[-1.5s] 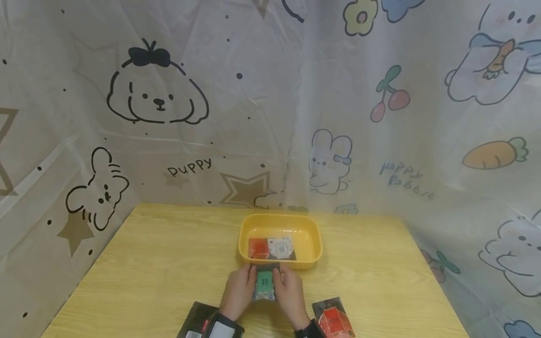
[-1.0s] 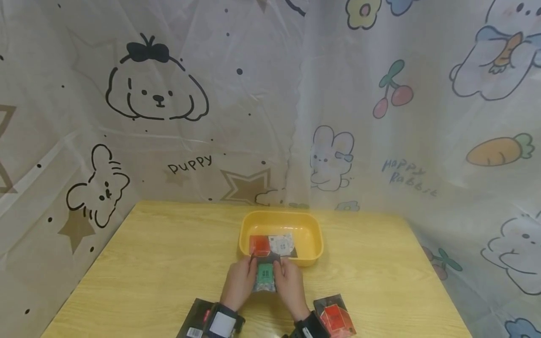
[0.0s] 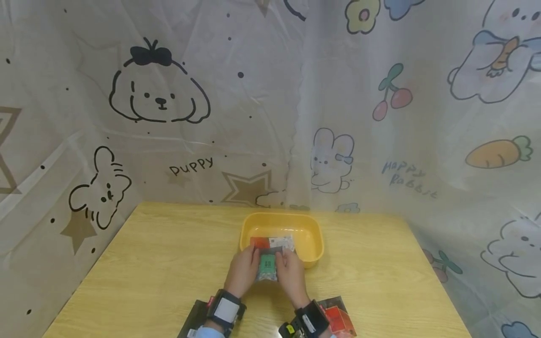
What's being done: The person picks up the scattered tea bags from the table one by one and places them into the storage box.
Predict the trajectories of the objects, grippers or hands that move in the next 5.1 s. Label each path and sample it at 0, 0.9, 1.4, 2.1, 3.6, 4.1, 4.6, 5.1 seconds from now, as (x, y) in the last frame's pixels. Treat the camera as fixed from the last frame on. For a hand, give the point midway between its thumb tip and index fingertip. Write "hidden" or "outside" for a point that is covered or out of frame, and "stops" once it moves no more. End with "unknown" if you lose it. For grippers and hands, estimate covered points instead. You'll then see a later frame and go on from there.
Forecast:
gray tea bag with green label: (268, 264) (268, 255) (268, 251) (270, 244) (272, 237) (273, 243) stops
left hand: (255, 248) (256, 240) (256, 238) (257, 233) (258, 229) (257, 229) (257, 231) (257, 243)
right hand: (270, 252) (270, 244) (271, 241) (273, 236) (277, 229) (281, 227) (281, 225) (282, 233)

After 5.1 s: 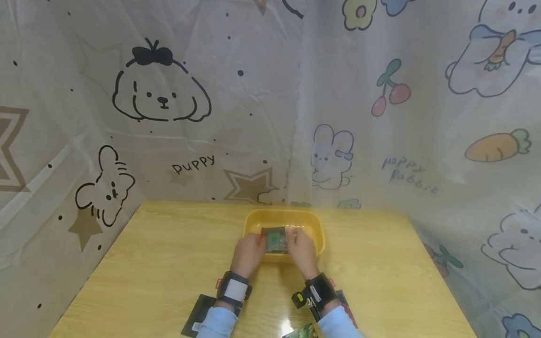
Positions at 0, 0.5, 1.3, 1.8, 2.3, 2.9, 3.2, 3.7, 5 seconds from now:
left hand: (258, 239) (258, 248) (259, 271) (263, 284) (268, 298) (277, 314) (278, 320) (276, 331) (280, 327)
right hand: (283, 229) (283, 242) (287, 265) (293, 275) (296, 284) (301, 292) (306, 302) (309, 318) (304, 317)

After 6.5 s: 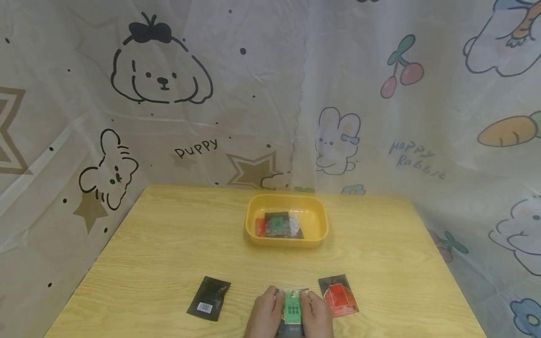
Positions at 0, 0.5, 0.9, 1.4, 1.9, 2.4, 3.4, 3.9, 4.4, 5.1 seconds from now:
bright green patterned tea bag: (292, 313) (291, 310) (289, 306) (288, 299) (285, 295) (284, 290) (282, 282) (280, 278) (280, 276) (279, 272)
left hand: (279, 290) (278, 288) (276, 285) (273, 279) (272, 274) (270, 271) (267, 262) (266, 260) (266, 256) (265, 253)
right hand: (294, 294) (293, 291) (290, 286) (288, 278) (286, 274) (285, 271) (283, 262) (282, 260) (283, 259) (280, 254)

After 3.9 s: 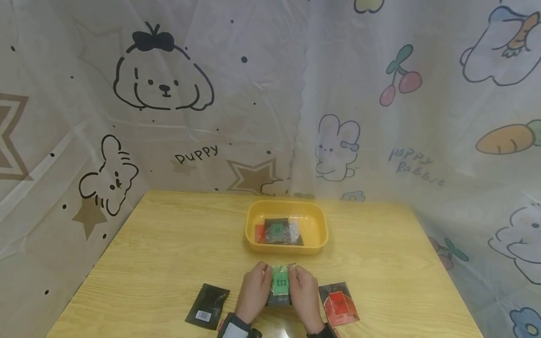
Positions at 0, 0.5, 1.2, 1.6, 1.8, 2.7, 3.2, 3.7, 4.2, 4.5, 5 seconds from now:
bright green patterned tea bag: (280, 285) (279, 283) (279, 279) (278, 276) (277, 274) (276, 268) (275, 262) (277, 259) (278, 255) (278, 254) (279, 250)
left hand: (266, 266) (266, 263) (265, 260) (265, 257) (265, 256) (263, 250) (263, 245) (265, 241) (265, 238) (265, 237) (266, 234)
right hand: (282, 267) (283, 266) (280, 260) (279, 258) (279, 257) (278, 252) (279, 248) (280, 245) (281, 241) stops

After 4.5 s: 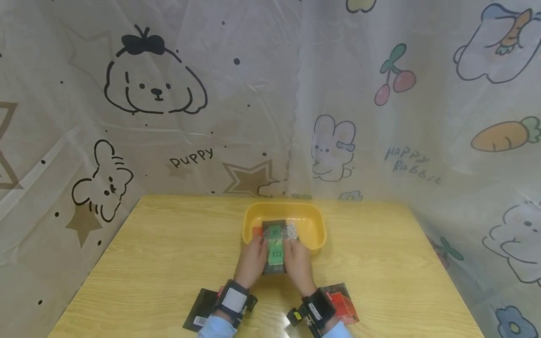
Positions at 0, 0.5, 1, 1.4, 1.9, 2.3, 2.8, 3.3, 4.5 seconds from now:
bright green patterned tea bag: (276, 256) (276, 253) (277, 248) (279, 246) (282, 243) (285, 241) (288, 237) (290, 234) (294, 227)
left hand: (262, 239) (263, 236) (264, 233) (266, 232) (269, 229) (271, 226) (273, 224) (276, 223) (280, 216)
right hand: (278, 243) (279, 240) (280, 237) (282, 235) (285, 231) (289, 230) (291, 227) (292, 224) (296, 216)

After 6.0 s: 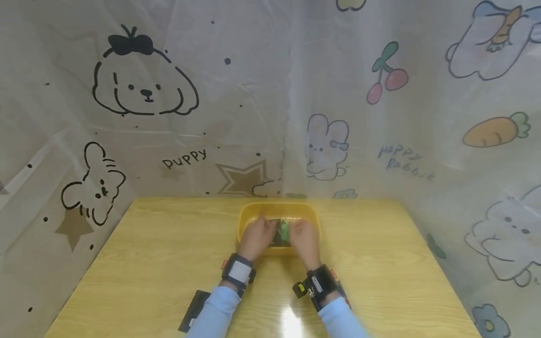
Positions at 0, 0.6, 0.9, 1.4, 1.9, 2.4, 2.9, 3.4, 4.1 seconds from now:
black tea bag with barcode: (194, 311) (194, 311) (194, 311) (194, 311) (194, 311) (194, 311) (194, 311) (194, 311) (188, 329)
left hand: (267, 223) (254, 236) (245, 243) (234, 257) (222, 268) (214, 280) (194, 287) (184, 293) (191, 299)
right hand: (286, 222) (269, 240) (262, 253) (245, 273) (238, 283) (230, 292) (222, 297) (216, 301) (213, 304)

